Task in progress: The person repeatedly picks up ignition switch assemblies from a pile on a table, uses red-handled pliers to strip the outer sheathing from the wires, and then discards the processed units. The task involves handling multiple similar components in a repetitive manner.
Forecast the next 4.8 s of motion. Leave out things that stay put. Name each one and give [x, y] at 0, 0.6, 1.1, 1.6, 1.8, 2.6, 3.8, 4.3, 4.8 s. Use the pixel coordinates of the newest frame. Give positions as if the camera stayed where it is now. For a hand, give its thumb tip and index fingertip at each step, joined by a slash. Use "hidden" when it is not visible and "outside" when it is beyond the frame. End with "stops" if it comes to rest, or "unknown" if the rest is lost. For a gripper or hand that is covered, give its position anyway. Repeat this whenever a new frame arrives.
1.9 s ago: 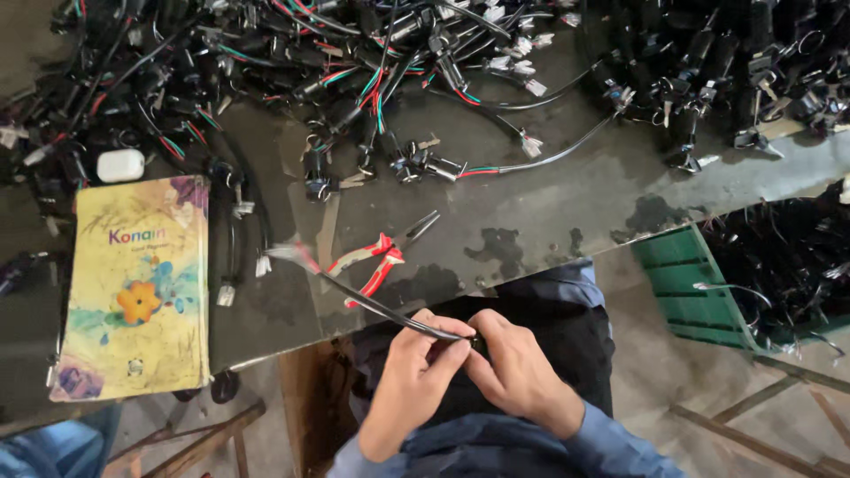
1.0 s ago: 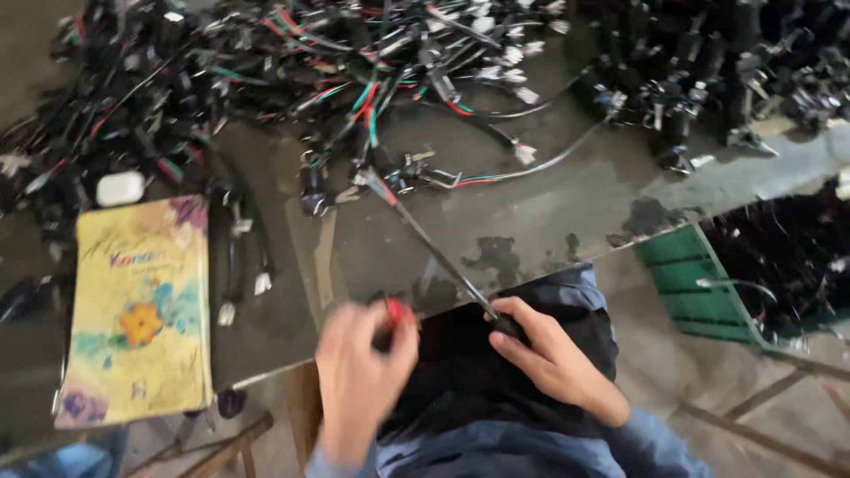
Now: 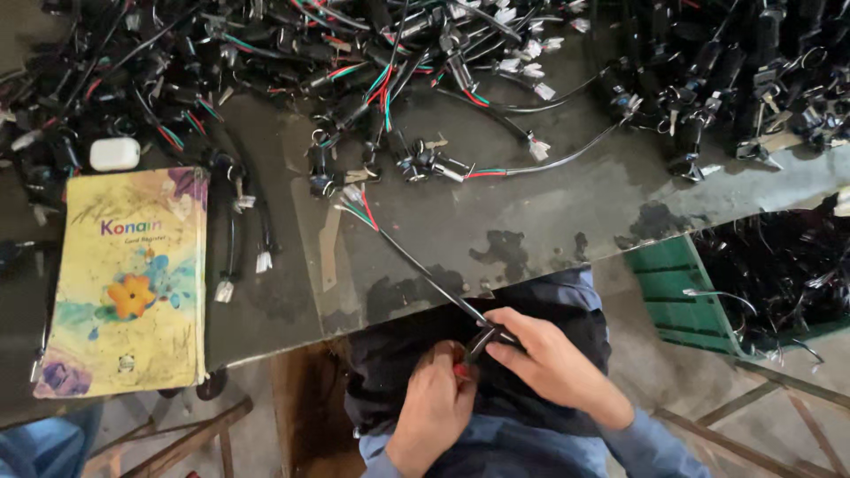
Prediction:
red-handled pliers: [466, 361] [472, 354] [473, 354] [420, 254] [414, 220] stops
black ignition switch with cable: [489, 173] [489, 173] [489, 173] [489, 173] [489, 173] [514, 328] [428, 338] [433, 313] [430, 319]
left hand: [471, 372]/[462, 357] [489, 362]/[477, 345] [484, 363]/[474, 347] [438, 276]/[414, 235] [463, 191]/[463, 144] [497, 351]/[506, 349] [376, 327]/[403, 337] [448, 326]/[434, 305] [465, 342]/[451, 310]
right hand: [492, 349]/[486, 322] [492, 351]/[499, 324] [497, 360]/[502, 335] [602, 283]/[639, 266] [476, 361]/[485, 336] [538, 327]/[515, 297] [473, 356]/[473, 328] [475, 356]/[473, 328] [472, 360]/[465, 333]

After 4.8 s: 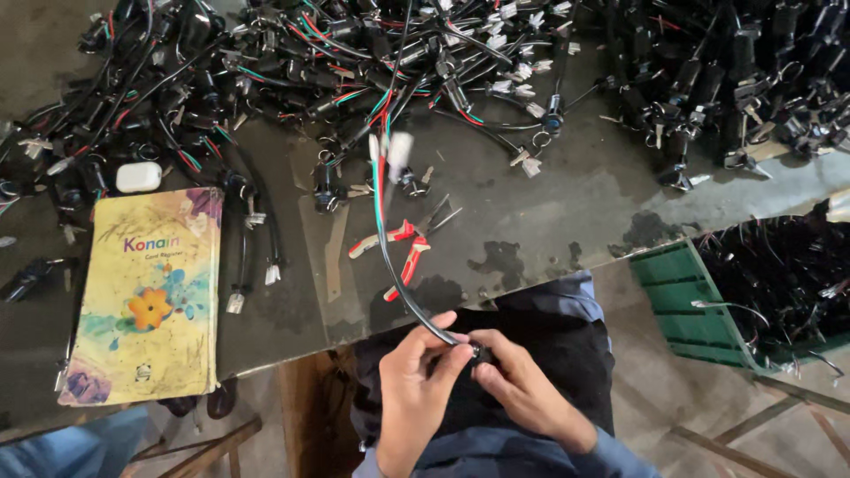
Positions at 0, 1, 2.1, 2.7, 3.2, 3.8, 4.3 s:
red-handled pliers: [413, 236] [413, 236] [464, 395] [459, 371] [463, 369] [477, 368] [463, 370]
black ignition switch with cable: [433, 328] [428, 341] [465, 320] [452, 314] [456, 310] [454, 366] [462, 317]
left hand: [466, 349]/[452, 317] [468, 377]/[477, 357] [483, 404]/[476, 386] [462, 381]/[452, 365] [470, 379]/[459, 364] [484, 367]/[483, 339] [475, 368]/[461, 355]
right hand: [474, 368]/[467, 341] [478, 375]/[480, 367] [496, 369]/[488, 343] [481, 357]/[475, 326] [496, 349]/[493, 316] [506, 406]/[497, 377] [497, 356]/[499, 333]

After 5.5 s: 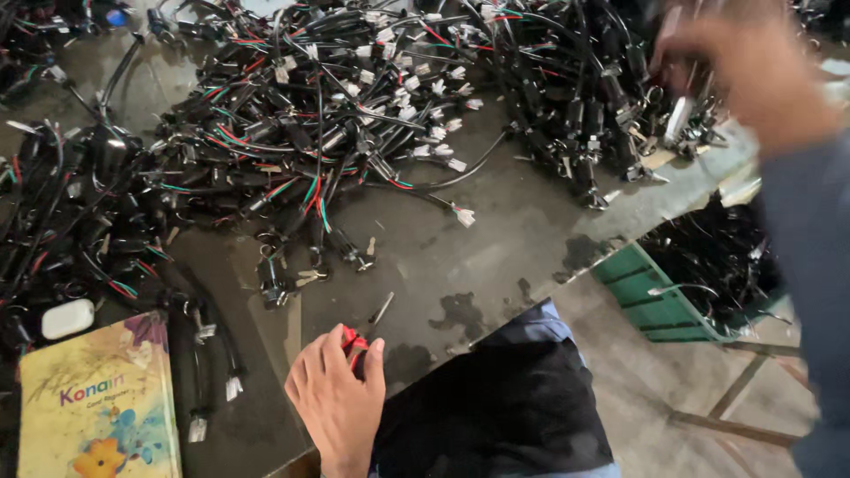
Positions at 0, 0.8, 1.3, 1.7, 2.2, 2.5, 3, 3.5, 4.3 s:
bunch of black ignition switches: [335, 179] [335, 179] [314, 166] [308, 174] [333, 180] [343, 217] [343, 212] [367, 223] [369, 214]
right hand: [656, 56]/[658, 34] [462, 190]/[455, 176] [330, 131]/[306, 116] [312, 150]/[306, 137] [365, 166]/[360, 158] [390, 208]/[387, 200] [345, 171]/[363, 149] [385, 213]/[395, 188] [428, 230]/[417, 194]

